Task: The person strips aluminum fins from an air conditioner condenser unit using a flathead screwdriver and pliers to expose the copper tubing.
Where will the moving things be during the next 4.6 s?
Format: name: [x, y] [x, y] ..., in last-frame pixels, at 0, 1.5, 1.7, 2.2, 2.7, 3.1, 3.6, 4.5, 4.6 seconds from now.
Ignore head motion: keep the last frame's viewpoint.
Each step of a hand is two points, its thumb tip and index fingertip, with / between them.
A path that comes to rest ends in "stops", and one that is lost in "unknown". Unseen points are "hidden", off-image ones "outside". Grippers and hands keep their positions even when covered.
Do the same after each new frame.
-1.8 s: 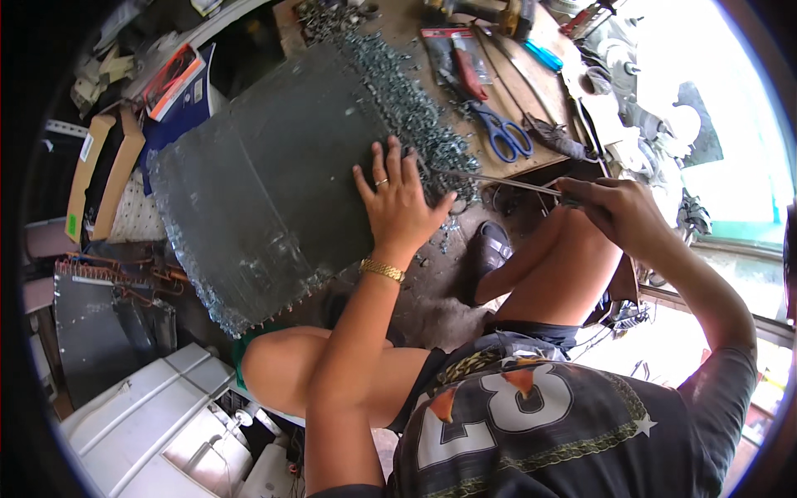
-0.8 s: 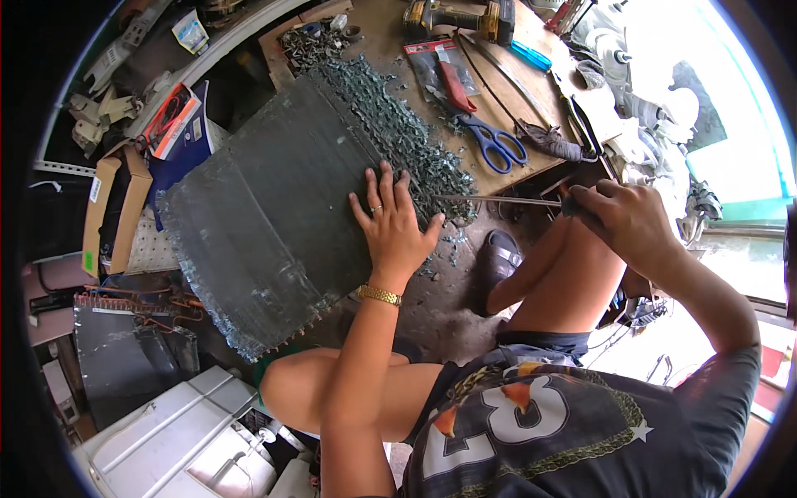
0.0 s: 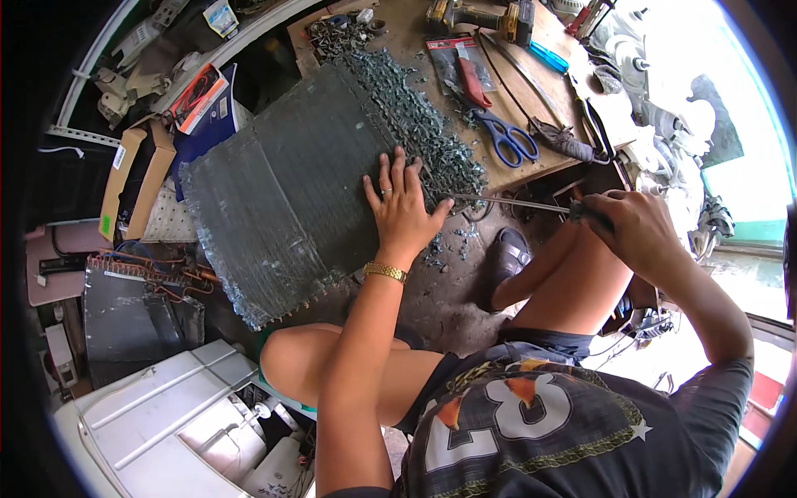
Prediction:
long black-handled flathead screwdriver: [543, 207] [529, 194] [522, 199] [521, 199] [498, 212] [536, 191] [542, 211] [559, 217] [567, 219]
left hand: [446, 199]/[415, 160] [434, 211]/[413, 165] [431, 214]/[406, 165] [426, 222]/[400, 171] [428, 220]/[402, 167] [439, 228]/[406, 161] [441, 211]/[409, 153] [448, 207]/[410, 159] [450, 203]/[410, 156]
right hand: [589, 224]/[589, 210] [566, 205]/[569, 196] [556, 210]/[559, 202] [559, 211]/[561, 197] [524, 223]/[531, 218] [574, 200]/[578, 186] [581, 237]/[573, 210] [603, 233]/[594, 207] [609, 236]/[599, 211]

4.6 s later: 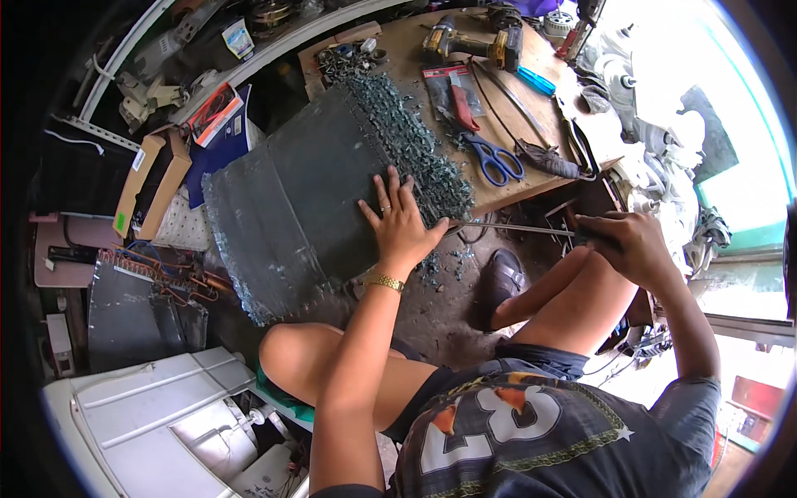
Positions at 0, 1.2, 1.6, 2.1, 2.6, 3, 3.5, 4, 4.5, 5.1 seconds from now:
long black-handled flathead screwdriver: [548, 230] [521, 215] [531, 217] [513, 223] [518, 206] [514, 125] [523, 120] stops
left hand: [442, 222]/[406, 178] [447, 233]/[410, 187] [450, 232]/[413, 187] [426, 242]/[406, 188] [435, 228]/[407, 181] [435, 220]/[406, 174] [434, 213]/[407, 171] [437, 212]/[410, 171] [436, 210]/[409, 164] [445, 211]/[407, 157]
right hand: [592, 246]/[580, 223] [570, 227]/[548, 195] [562, 226]/[558, 207] [540, 228]/[547, 215] [548, 209]/[551, 195] [538, 143]/[545, 134] [438, 225]/[443, 196] [444, 220]/[446, 187] [437, 207]/[444, 197] [433, 182]/[437, 191]

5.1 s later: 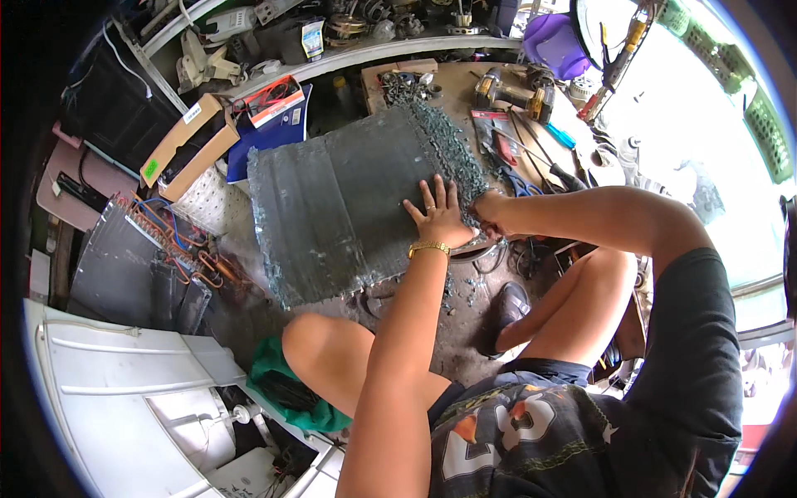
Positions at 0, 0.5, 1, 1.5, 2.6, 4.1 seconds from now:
gray finned condenser panel: [357, 200] [367, 197] [366, 193] [366, 193] [369, 199] [375, 194]
left hand: [474, 235]/[447, 182] [482, 235]/[455, 183] [469, 232]/[447, 181] [470, 222]/[447, 175] [459, 165]/[445, 151] [439, 126]/[431, 112]
right hand: [466, 209]/[469, 216] [483, 219]/[485, 209] [488, 216]/[486, 198] [481, 164]/[467, 161] [487, 151]/[473, 166] [498, 121]/[493, 152]

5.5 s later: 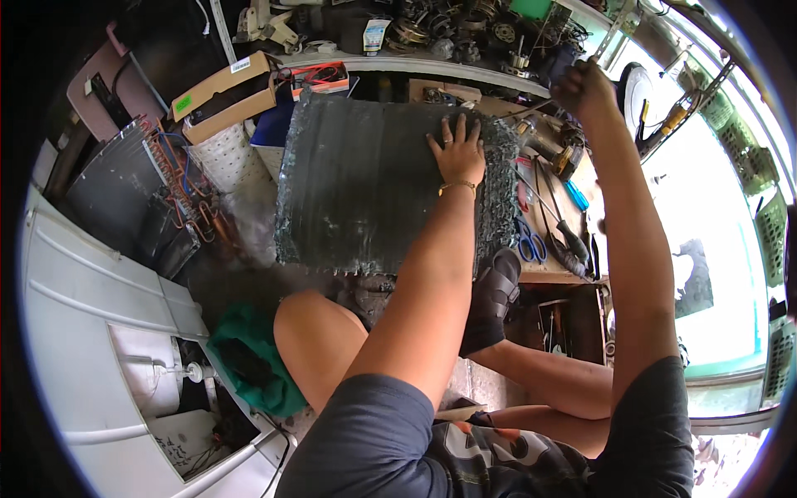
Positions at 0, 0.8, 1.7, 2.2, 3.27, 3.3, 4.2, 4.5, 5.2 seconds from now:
thin copper tube with fin scraps: [538, 107] [509, 117] [507, 113] [502, 122] [484, 101] [491, 101] [483, 105] [481, 87] [492, 90]
left hand: [479, 141]/[478, 121] [466, 164]/[464, 146] [467, 165]/[465, 148] [472, 168]/[469, 148] [466, 170]/[463, 150] [466, 169]/[463, 150] [471, 170]/[463, 150] [471, 169]/[464, 149] [457, 202]/[458, 178]
right hand: [585, 57]/[577, 68] [541, 83]/[525, 93] [534, 76]/[523, 84] [523, 82]/[510, 96] [476, 74]/[475, 76] [488, 76]/[490, 76] [484, 122]/[489, 115] [476, 101]/[470, 89] [521, 246]/[523, 233]

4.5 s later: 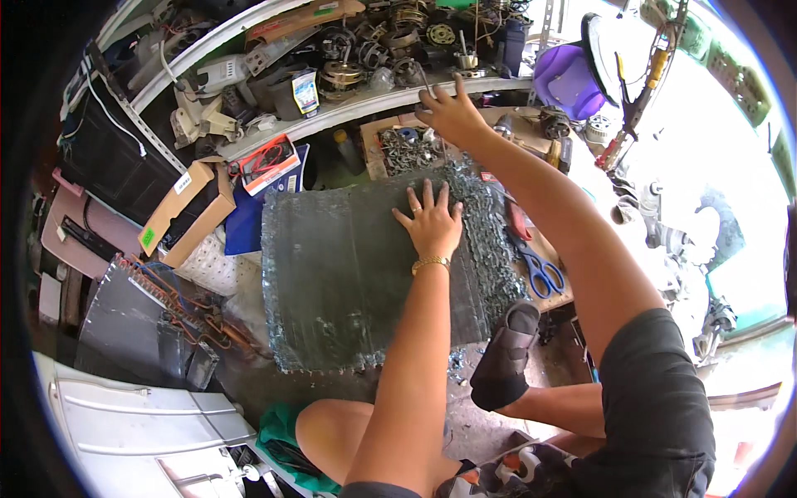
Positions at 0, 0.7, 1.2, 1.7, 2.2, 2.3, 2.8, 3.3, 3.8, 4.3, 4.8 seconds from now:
blue-handled scissors: [536, 264] [524, 256] [575, 258] [516, 206] [487, 193] [487, 193] [474, 179] [470, 177] [462, 174] [477, 165] [474, 173]
thin copper tube with fin scraps: [435, 110] [447, 110] [421, 101] [465, 111] [402, 112] [400, 111] [401, 107] [396, 112] [405, 109] [427, 104] [431, 105]
left hand: [456, 205]/[442, 185] [453, 248]/[446, 219] [427, 167]/[415, 153] [446, 151]/[435, 149] [432, 147]/[426, 157] [431, 148]/[423, 156] [438, 151]/[428, 159] [434, 146]/[426, 154] [442, 149]/[434, 155] [416, 145]/[412, 141] [410, 156]/[403, 143]
right hand: [436, 128]/[424, 116] [535, 268]/[533, 252] [581, 267]/[576, 259] [532, 233]/[525, 209] [493, 223]/[499, 201] [492, 222]/[500, 202] [465, 198]/[489, 192] [484, 193]/[486, 182] [468, 185]/[474, 176] [479, 174]/[480, 178] [462, 189]/[478, 191]

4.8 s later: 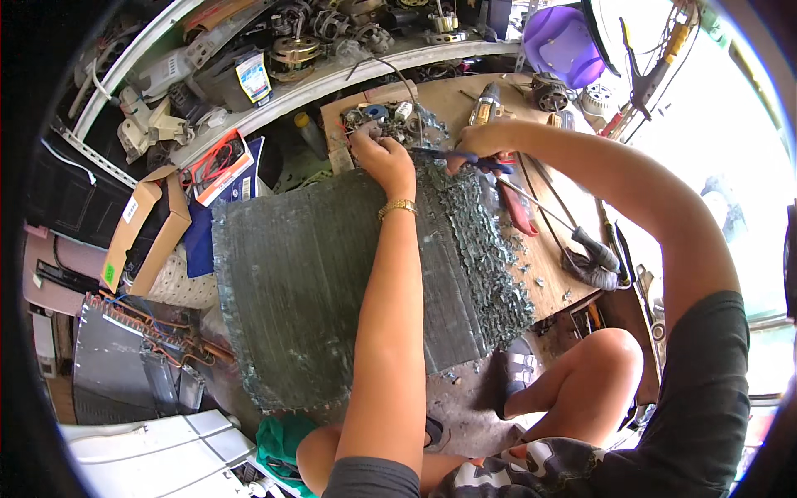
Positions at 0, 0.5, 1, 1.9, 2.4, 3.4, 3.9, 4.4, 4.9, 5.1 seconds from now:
blue-handled scissors: [458, 157] [411, 48] [484, 156] [542, 231] [539, 221] [554, 253] stops
thin copper tube with fin scraps: [401, 77] [355, 76] [358, 93] [248, 239] [290, 367] [344, 391] [458, 399] [465, 411] [435, 417] [432, 424]
left hand: [380, 139]/[371, 124] [385, 122]/[360, 116] [405, 150]/[376, 129] [274, 236]/[277, 225] [343, 379]/[340, 361] [397, 421]/[397, 419] [382, 437]/[383, 432] [377, 444]/[387, 440] [339, 445]/[340, 410] [330, 448]/[341, 422]
right hand: [444, 176]/[464, 176] [447, 52]/[442, 45] [499, 185]/[492, 150] [522, 254]/[528, 203] [539, 208]/[539, 203] [403, 427]/[386, 418] [479, 391]/[491, 362] [466, 421]/[454, 408] [445, 413]/[436, 406] [434, 422]/[427, 415]

